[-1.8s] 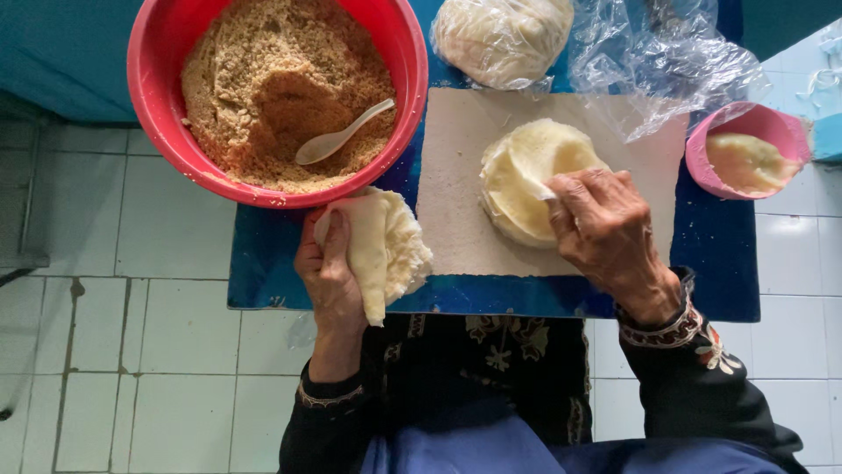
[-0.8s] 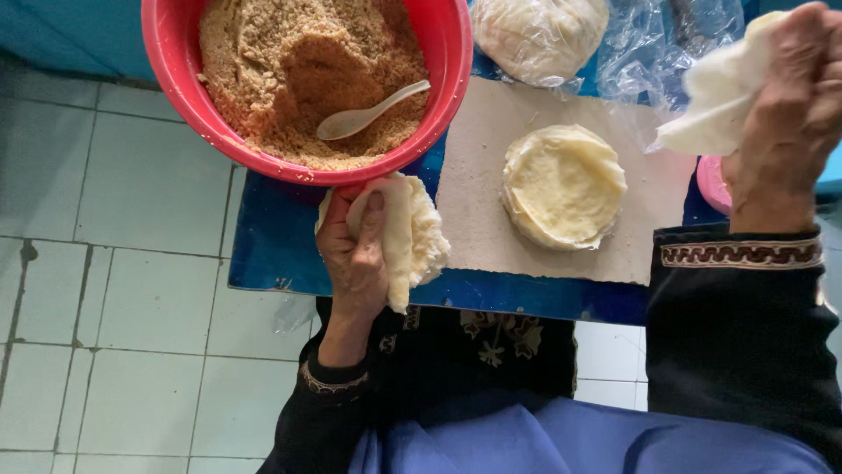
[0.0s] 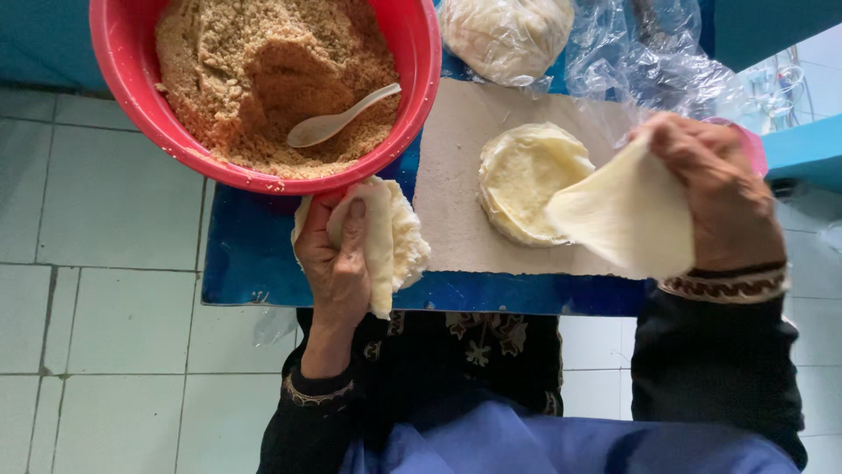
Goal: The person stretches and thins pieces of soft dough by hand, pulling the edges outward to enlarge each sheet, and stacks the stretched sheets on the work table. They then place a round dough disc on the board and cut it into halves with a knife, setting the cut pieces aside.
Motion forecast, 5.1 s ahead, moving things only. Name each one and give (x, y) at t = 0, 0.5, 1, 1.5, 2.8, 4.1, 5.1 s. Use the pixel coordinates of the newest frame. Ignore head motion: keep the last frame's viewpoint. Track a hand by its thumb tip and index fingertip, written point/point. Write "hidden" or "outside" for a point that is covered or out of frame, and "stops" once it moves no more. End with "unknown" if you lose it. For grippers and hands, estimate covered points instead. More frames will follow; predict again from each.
thin round dough sheet: (629, 211) (660, 116) (546, 162) (524, 183) (547, 181) stops
small bunch of dough sheets: (388, 241) (390, 240) (394, 241) (392, 241) (394, 239) (413, 233) (420, 222)
left hand: (360, 204)/(364, 186) (366, 203)/(371, 186) (373, 204)/(375, 186) (370, 202)/(370, 183) (369, 235)/(377, 177) (406, 234)/(410, 218) (409, 268)/(401, 245)
right hand: (667, 128)/(638, 154) (724, 42)/(696, 56) (516, 196)/(522, 184) (521, 145)/(525, 136) (424, 285)/(436, 250) (428, 263)/(421, 255) (422, 256)/(414, 245)

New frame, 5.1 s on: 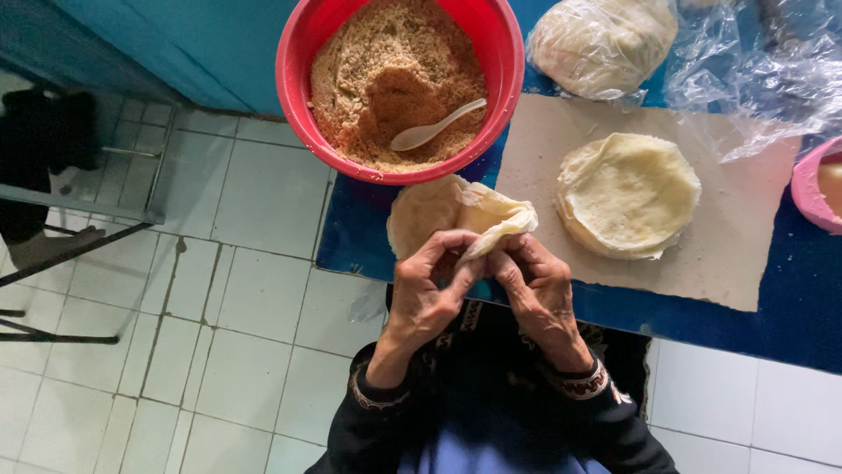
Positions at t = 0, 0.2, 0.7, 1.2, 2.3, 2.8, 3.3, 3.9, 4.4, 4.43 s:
small bunch of dough sheets: (497, 224) (493, 221) (497, 225) (497, 222) (469, 276) (469, 278) (476, 270) (482, 279) stops
left hand: (482, 265)/(477, 244) (468, 248)/(473, 240) (472, 252)/(479, 244) (490, 273)/(482, 254) (454, 257)/(447, 254) (441, 272)/(442, 263) (454, 297)/(450, 283) (449, 309)/(449, 297) (453, 314)/(458, 299) (454, 313)/(457, 298)
right hand: (496, 256)/(490, 245) (491, 260)/(487, 249) (505, 262)/(499, 253) (501, 268)/(498, 262) (504, 267)/(500, 251) (511, 261)/(503, 252) (499, 279)/(498, 255) (517, 274)/(510, 262) (520, 278)/(519, 264) (522, 277)/(520, 265)

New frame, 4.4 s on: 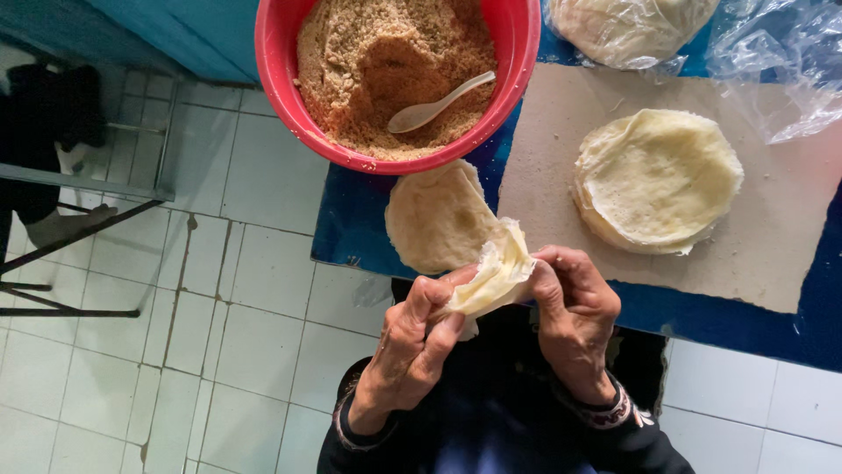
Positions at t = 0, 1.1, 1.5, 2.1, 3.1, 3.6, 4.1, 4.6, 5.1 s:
small bunch of dough sheets: (493, 274) (484, 273) (488, 281) (454, 270) (459, 217) (447, 222) (443, 224) (454, 225) (471, 224)
thin round dough sheet: hidden hidden hidden (513, 264) (611, 201) (689, 105) (653, 171) (644, 179) (657, 181)
left hand: (458, 310)/(462, 294) (471, 291)/(445, 303) (474, 300)/(448, 307) (412, 259)/(404, 269) (400, 222)/(392, 238) (394, 222)/(384, 234) (389, 224)/(380, 235) (411, 233)/(393, 224) (457, 266)/(425, 200)
right hand: (532, 270)/(531, 256) (517, 287)/(522, 265) (535, 279)/(528, 267) (547, 263)/(528, 245) (719, 157)/(710, 149) (675, 130)/(694, 122) (612, 222)/(612, 200) (671, 187)/(678, 153) (498, 267)/(494, 249)

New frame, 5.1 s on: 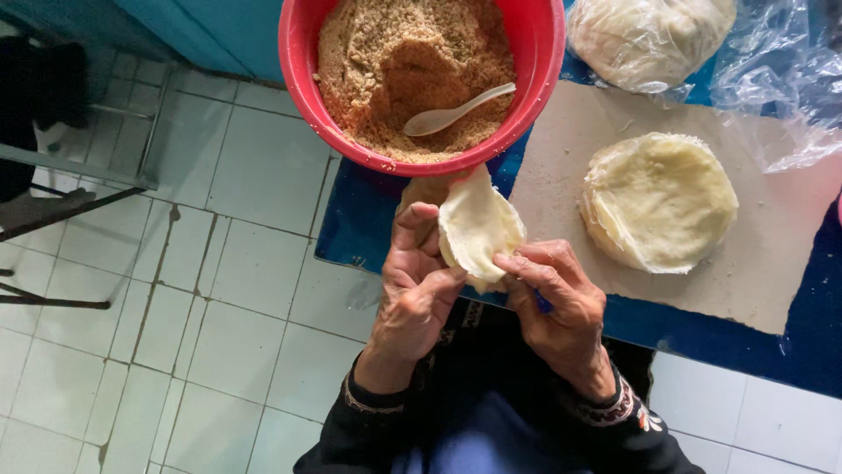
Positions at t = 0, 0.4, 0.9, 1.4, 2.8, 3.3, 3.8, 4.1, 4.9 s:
small bunch of dough sheets: (479, 232) (482, 232) (496, 230) (480, 296) (473, 211) stops
thin round dough sheet: hidden hidden hidden (552, 280) (560, 346) (577, 332) (557, 356) (589, 359) (682, 375)
left hand: (463, 272)/(435, 205) (486, 258)/(446, 208) (494, 261)/(464, 207) (455, 277)/(441, 216) (527, 319)/(539, 323) (542, 346)/(555, 328) (531, 337)/(544, 318) (540, 334)/(548, 332) (470, 298)/(480, 290)
right hand: (503, 275)/(501, 258) (483, 287)/(503, 259) (516, 280)/(521, 252) (594, 249)/(557, 230) (590, 322)/(578, 316) (550, 372)/(579, 332) (585, 365)/(571, 348) (627, 364)/(619, 350) (801, 381)/(769, 372)

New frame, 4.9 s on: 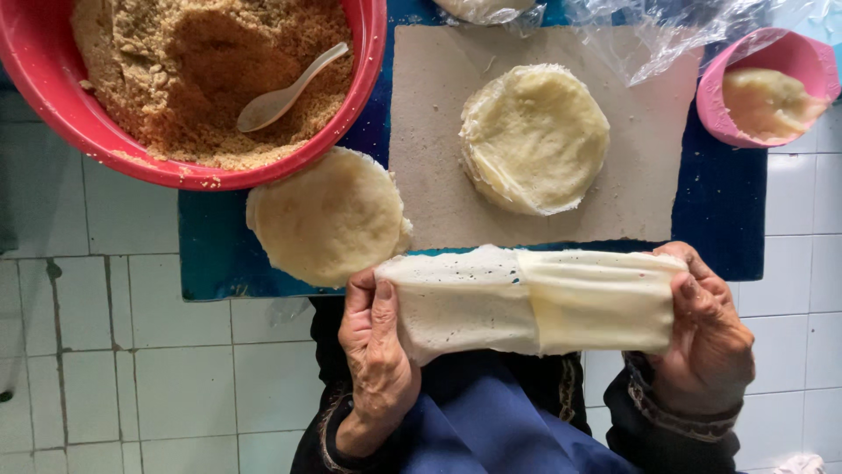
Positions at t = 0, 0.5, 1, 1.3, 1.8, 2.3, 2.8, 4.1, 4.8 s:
thin round dough sheet: (599, 300) (678, 216) (546, 131) (538, 133) (533, 128) (533, 133) hidden hidden hidden
thin lacy white dough sheet: (458, 303) (351, 257) (354, 261) (349, 262) (358, 283) (386, 289) (539, 124) (518, 143) (525, 147)
left hand: (382, 288)/(393, 275) (327, 238)/(334, 229) (334, 245)/(340, 232) (332, 245)/(339, 234) (327, 275)/(328, 257) (382, 285)/(384, 265) (513, 105)/(516, 89) (497, 175)/(499, 130) (490, 184)/(513, 124)
right hand: (694, 277)/(669, 275) (730, 175)/(701, 161) (606, 107)/(602, 95) (599, 132)/(627, 98) (515, 185)/(523, 174) (522, 215)/(528, 161) (589, 118)/(596, 113) (547, 146)/(552, 124) (556, 140)/(570, 110)

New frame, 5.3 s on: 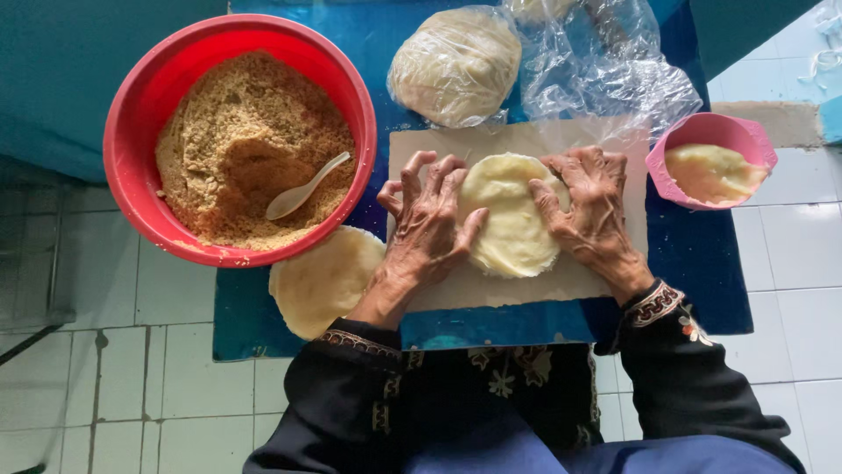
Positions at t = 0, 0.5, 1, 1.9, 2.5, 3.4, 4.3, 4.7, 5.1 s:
black-handled knife: (610, 29) (610, 29) (610, 29) (610, 29) (629, 49) (808, 163) (564, 242) (539, 244) (542, 244)
left hand: (482, 222)/(465, 171) (486, 225)/(467, 175) (488, 223)/(474, 164) (456, 213)/(447, 157) (460, 215)/(455, 162) (495, 235)/(475, 158) (501, 250)/(491, 215) (485, 246)/(473, 214) (450, 256)/(444, 223)
right hand: (531, 190)/(542, 163) (524, 196)/(539, 165) (533, 199)/(553, 156) (744, 110)/(731, 115) (630, 89)/(630, 45) (806, 228)/(792, 207) (582, 304)/(591, 262) (549, 303)/(557, 251) (539, 305)/(546, 255)

